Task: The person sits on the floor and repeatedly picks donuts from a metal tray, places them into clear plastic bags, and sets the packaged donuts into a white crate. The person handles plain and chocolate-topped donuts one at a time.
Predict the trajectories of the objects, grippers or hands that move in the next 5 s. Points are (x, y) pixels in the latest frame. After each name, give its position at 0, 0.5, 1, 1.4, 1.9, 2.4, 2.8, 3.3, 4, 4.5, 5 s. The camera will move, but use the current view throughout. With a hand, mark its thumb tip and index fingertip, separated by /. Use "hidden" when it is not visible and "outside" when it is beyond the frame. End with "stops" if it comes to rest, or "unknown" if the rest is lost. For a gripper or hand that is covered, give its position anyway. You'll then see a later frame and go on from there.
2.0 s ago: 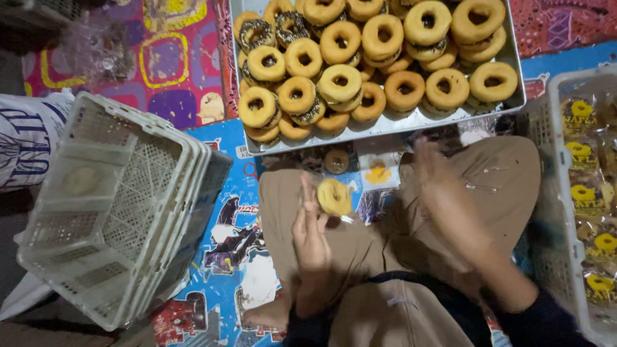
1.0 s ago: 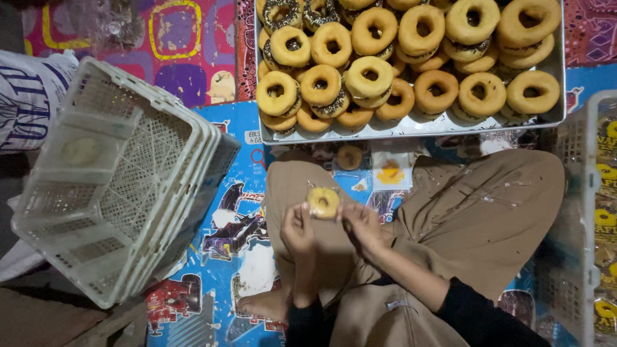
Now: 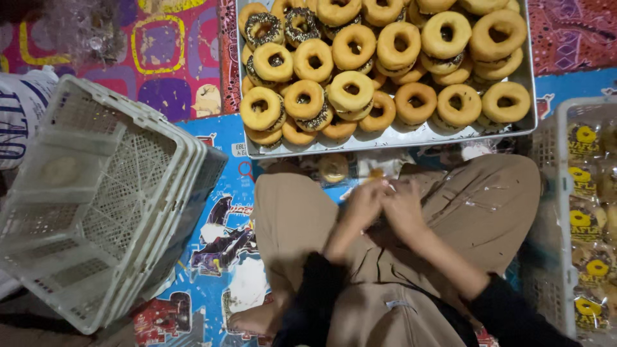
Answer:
pale donut with chocolate topping: (351, 91) (351, 91) (358, 122) (344, 198) (368, 250) (385, 265) (333, 237) (352, 233) (310, 214) (329, 168) (333, 167)
clear plastic bag with yellow logo: (377, 179) (312, 193) (309, 189) (333, 202) (367, 256) (386, 269) (333, 241) (348, 235) (309, 216) (329, 168) (333, 169)
left hand: (388, 187)/(389, 176) (298, 182)/(308, 181) (283, 186)/(298, 172) (311, 187)/(323, 164) (341, 204)/(348, 196) (368, 240)/(377, 236) (321, 216)/(329, 202) (317, 216)/(311, 202) (297, 223)/(282, 217) (320, 171)/(313, 170) (385, 188)/(387, 183)
right hand: (387, 198)/(383, 184) (346, 169)/(359, 146) (362, 145)/(371, 101) (349, 214)/(352, 178) (366, 234)/(358, 221) (386, 247)/(366, 233) (427, 186)/(432, 164) (342, 224)/(346, 184) (329, 219)/(330, 223) (371, 166)/(376, 152) (384, 201)/(383, 191)

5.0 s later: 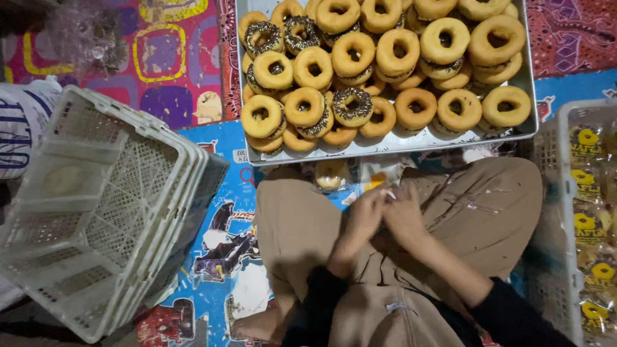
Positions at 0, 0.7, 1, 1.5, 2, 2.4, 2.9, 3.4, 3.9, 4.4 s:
chocolate sprinkle donut: (352, 106) (360, 107) (350, 178) (322, 206) (341, 217) (333, 232) (388, 212) (385, 213) (374, 220) hidden
clear plastic bag with yellow logo: (380, 185) (300, 193) (305, 185) (311, 193) (309, 204) (304, 221) (392, 200) (389, 207) (396, 204) hidden
left hand: (389, 194)/(390, 190) (281, 190)/(291, 182) (287, 188)/(296, 175) (287, 205)/(302, 160) (298, 213)/(323, 183) (312, 233)/(322, 190) (330, 213)/(317, 196) (312, 217)/(312, 209) (313, 221)/(315, 216) (341, 231)/(337, 217)
right hand: (388, 207)/(386, 196) (354, 119)/(393, 70) (360, 183)/(409, 113) (335, 217)/(385, 159) (361, 230)/(358, 216) (351, 248)/(362, 218) (401, 193)/(400, 187) (406, 198)/(404, 185) (376, 230)/(363, 213) (390, 236)/(374, 208)

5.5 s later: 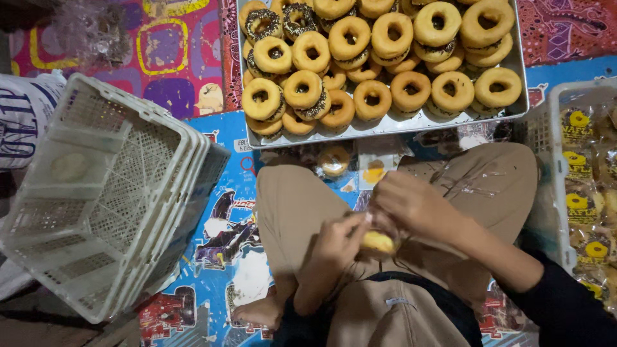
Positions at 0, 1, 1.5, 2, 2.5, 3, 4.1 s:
pale donut with chocolate topping: (334, 160) (334, 160) (334, 160) (334, 160) (344, 167) (372, 196) hidden
chocolate sprinkle donut: (377, 241) (336, 238) (299, 212) (325, 236) (398, 204) (418, 207) outside
clear plastic bag with yellow logo: (334, 162) (334, 162) (334, 162) (334, 162) (344, 169) (373, 195) hidden
clear plastic bag with yellow logo: (377, 236) (337, 242) (299, 212) (323, 237) (398, 206) (416, 211) outside
left hand: (363, 226)/(365, 227) (309, 215)/(316, 217) (280, 230)/(282, 229) (307, 238)/(306, 242) (342, 179)/(344, 160) (352, 194)/(361, 186) (345, 187)/(339, 175)
right hand: (393, 210)/(391, 196) (340, 216)/(335, 208) (327, 213)/(325, 213) (342, 248)/(330, 229) (396, 216)/(398, 196) (429, 200)/(421, 194) outside

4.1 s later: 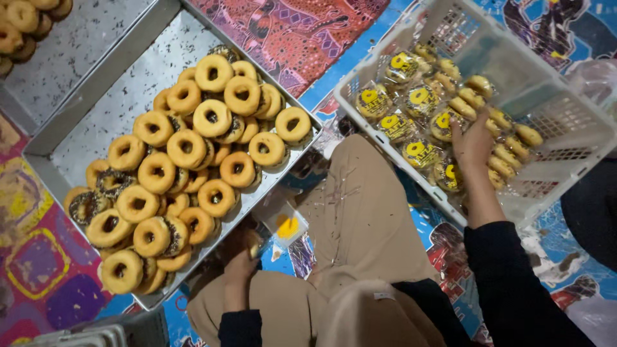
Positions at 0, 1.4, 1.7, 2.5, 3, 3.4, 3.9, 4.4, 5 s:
golden donut with chocolate topping: (151, 236) (151, 236) (151, 236) (151, 236) (151, 236) (151, 236) (148, 236) (177, 276) (214, 307)
clear plastic bag with yellow logo: (286, 227) (286, 227) (286, 227) (265, 237) (265, 226) (256, 233) (207, 313) (217, 299) (212, 301)
left hand: (260, 258)/(249, 251) (289, 266)/(285, 246) (270, 272)/(269, 257) (279, 244)/(259, 244) (253, 240)/(247, 244) (255, 277)/(243, 269) (183, 334)/(185, 323) (185, 318)/(186, 299) (175, 332)/(175, 293)
right hand: (451, 117)/(485, 105) (463, 163)/(472, 123) (392, 82)/(411, 49) (266, 239)/(259, 227) (265, 229)/(267, 225) (255, 279)/(230, 255) (128, 263)/(137, 229) (173, 300)/(152, 267) (226, 320)/(206, 305)

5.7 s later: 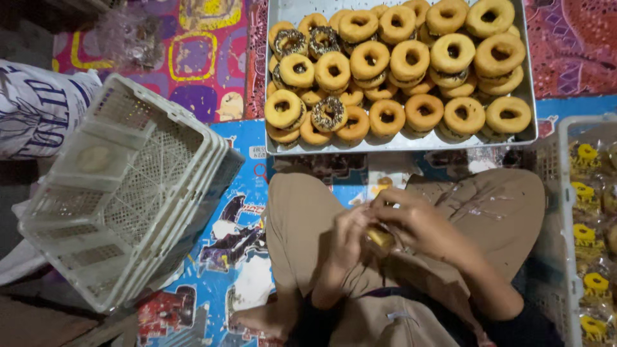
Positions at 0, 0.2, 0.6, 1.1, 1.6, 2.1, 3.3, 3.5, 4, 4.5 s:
golden donut with chocolate topping: (379, 238) (396, 257) (376, 231) (354, 202) (357, 241) (324, 213) (348, 169) stops
chocolate sprinkle donut: (329, 114) (329, 114) (329, 114) (329, 114) (329, 114) (329, 114) (329, 114) (329, 114) (324, 126) (316, 196)
clear plastic bag with yellow logo: (379, 236) (398, 255) (377, 232) (354, 205) (357, 243) (324, 215) (348, 169) stops
clear plastic bag with yellow logo: hidden hidden hidden hidden (386, 187) (386, 187) (398, 185) (330, 198) (278, 193) (308, 194)
left hand: (362, 212)/(365, 201) (387, 232)/(390, 238) (383, 262)/(383, 258) (343, 225)/(324, 201) (333, 218)/(341, 222) (306, 213)/(308, 220) (393, 214)/(385, 187) (289, 204)/(300, 186) (255, 189)/(263, 177) (290, 196)/(297, 162)
right hand: (382, 224)/(369, 208) (386, 224)/(381, 203) (402, 263)/(388, 237) (400, 218)/(399, 179) (361, 222)/(356, 221) (344, 218)/(345, 225) (385, 204)/(386, 183) (331, 230)/(329, 205) (318, 149)/(331, 116) (327, 220)/(326, 184)

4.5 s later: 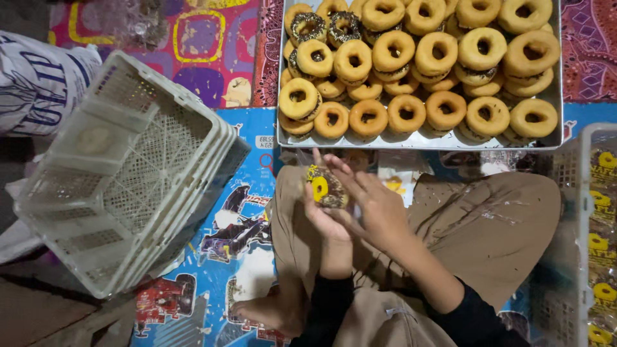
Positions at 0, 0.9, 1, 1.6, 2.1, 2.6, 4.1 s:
chocolate sprinkle donut: (329, 188) (394, 255) (393, 257) (357, 232) (375, 216) (347, 211) (318, 219)
clear plastic bag with yellow logo: (322, 186) (396, 251) (394, 254) (358, 229) (373, 215) (347, 211) (318, 219)
left hand: (305, 187)/(313, 152) (385, 233)/(388, 224) (383, 229)/(391, 230) (348, 219)/(359, 221) (348, 221)/(325, 196) (316, 191)/(320, 197) (302, 217)/(298, 217)
right hand: (341, 213)/(343, 176) (386, 223)/(391, 203) (388, 222)/(396, 208) (435, 189)/(435, 185) (365, 220)/(367, 194) (365, 188)/(359, 189) (343, 215)/(340, 218)

